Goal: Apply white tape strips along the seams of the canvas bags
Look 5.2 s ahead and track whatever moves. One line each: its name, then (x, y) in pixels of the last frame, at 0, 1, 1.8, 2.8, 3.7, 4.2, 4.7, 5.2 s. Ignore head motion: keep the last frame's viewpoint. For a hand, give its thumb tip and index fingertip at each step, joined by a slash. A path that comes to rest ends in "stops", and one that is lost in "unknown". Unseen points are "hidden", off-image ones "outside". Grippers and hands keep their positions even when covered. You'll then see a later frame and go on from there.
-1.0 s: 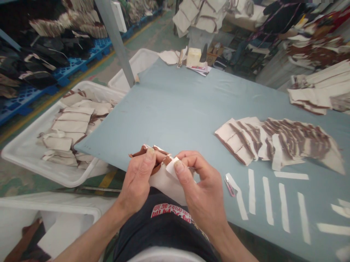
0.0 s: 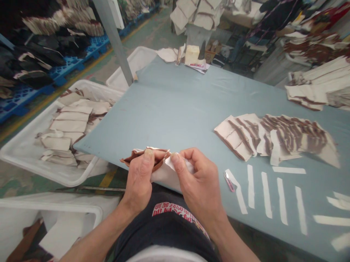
cream canvas bag with brown lining: (162, 172) (163, 166) (164, 166) (165, 168) (163, 162) (167, 181) (166, 184) (151, 185)
white tape strip: (176, 163) (177, 157) (176, 156) (177, 158) (178, 163) (173, 179) (174, 190) (168, 192)
left hand: (147, 149)/(171, 160) (163, 156)/(173, 155) (163, 155)/(171, 154) (169, 154)/(171, 153) (160, 162)/(166, 166) (160, 162)/(158, 169) (166, 166)/(162, 173) (155, 155)/(150, 161)
right hand: (174, 154)/(176, 168) (175, 151)/(177, 161) (175, 148)/(176, 159) (172, 151)/(174, 160) (166, 159)/(176, 168) (159, 152)/(166, 173) (161, 179)/(170, 183) (184, 224)/(192, 235)

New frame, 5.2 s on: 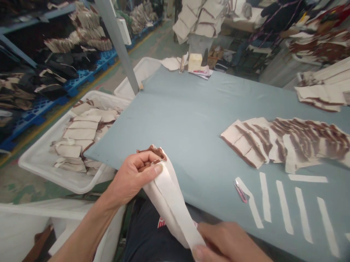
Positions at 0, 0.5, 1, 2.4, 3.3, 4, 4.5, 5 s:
cream canvas bag with brown lining: (161, 198) (166, 219) (170, 227) (174, 242) (176, 240) (184, 222) (184, 218) (199, 213)
white tape strip: (178, 205) (185, 242) (183, 261) (193, 261) outside (196, 256) (201, 249) (207, 256)
left hand: (164, 167)/(160, 173) (175, 191)/(170, 201) (171, 209)/(158, 222) (173, 206)/(166, 215) (165, 209)/(177, 211) (166, 205)/(185, 206) (173, 194)/(165, 206) (211, 205)/(180, 213)
right hand: (196, 241)/(205, 253) (170, 196)/(166, 180) (183, 204)/(183, 212) (188, 197)/(185, 205) (193, 219)/(199, 222) (194, 211)/(196, 213) (202, 202)/(203, 210) (206, 206)/(210, 217)

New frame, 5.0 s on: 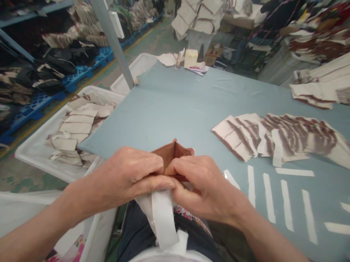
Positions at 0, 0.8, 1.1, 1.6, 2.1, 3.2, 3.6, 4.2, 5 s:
cream canvas bag with brown lining: (164, 186) (167, 179) (171, 182) (150, 195) (158, 207) (170, 205) (178, 199) (182, 190) (183, 201)
white tape strip: (164, 218) (167, 234) (171, 246) (126, 231) (110, 162) hidden hidden hidden hidden
left hand: (173, 177)/(147, 186) (170, 193)/(143, 214) (179, 218)/(144, 223) (110, 175)/(89, 192) (144, 164)/(148, 160) (162, 154)/(164, 161) (168, 163)/(160, 173) (173, 165)/(166, 176) (173, 164)/(178, 166)
right hand: (173, 181)/(175, 191) (165, 183)/(171, 192) (167, 186)/(173, 202) (178, 178)/(180, 173) (153, 184)/(174, 185) (173, 162)/(180, 169) (174, 170)/(183, 174) (180, 166)/(190, 169) (182, 168)/(186, 174)

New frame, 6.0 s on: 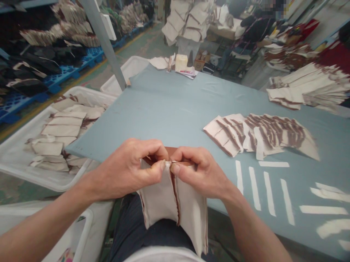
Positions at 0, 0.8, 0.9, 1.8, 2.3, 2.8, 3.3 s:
cream canvas bag with brown lining: (174, 198) (168, 204) (168, 204) (165, 192) (172, 187) (171, 186) (169, 185)
left hand: (158, 163)/(157, 172) (159, 172)/(151, 176) (158, 171)/(152, 175) unknown
right hand: (171, 168)/(178, 175) (169, 176)/(171, 181) (170, 175)/(173, 179) (172, 171)/(175, 171) (171, 163)/(170, 166) (172, 172)/(171, 170) (171, 171)/(173, 171)

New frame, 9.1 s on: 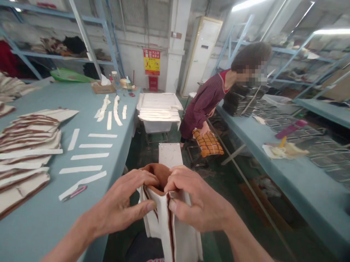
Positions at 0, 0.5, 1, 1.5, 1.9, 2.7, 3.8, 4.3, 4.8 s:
cream canvas bag with brown lining: (170, 222) (175, 225) (166, 232) (150, 253) outside (151, 255) (167, 238) (162, 242) (161, 250)
white tape strip: hidden hidden hidden hidden (84, 259) (98, 245) (181, 182) hidden hidden
left hand: (155, 200)/(155, 191) (160, 193)/(156, 207) (163, 210)/(156, 222) (147, 199)/(144, 229) (164, 200)/(139, 221) (172, 206)/(141, 208) (148, 209)/(139, 222) (149, 208)/(146, 220) (136, 224)/(139, 239)
right hand: (173, 203)/(173, 203) (174, 199)/(171, 191) (170, 208)/(170, 201) (155, 213)/(157, 208) (161, 203)/(162, 202) (163, 197)/(165, 194) (163, 175)/(164, 195) (153, 214)/(160, 214) (148, 218)/(156, 222)

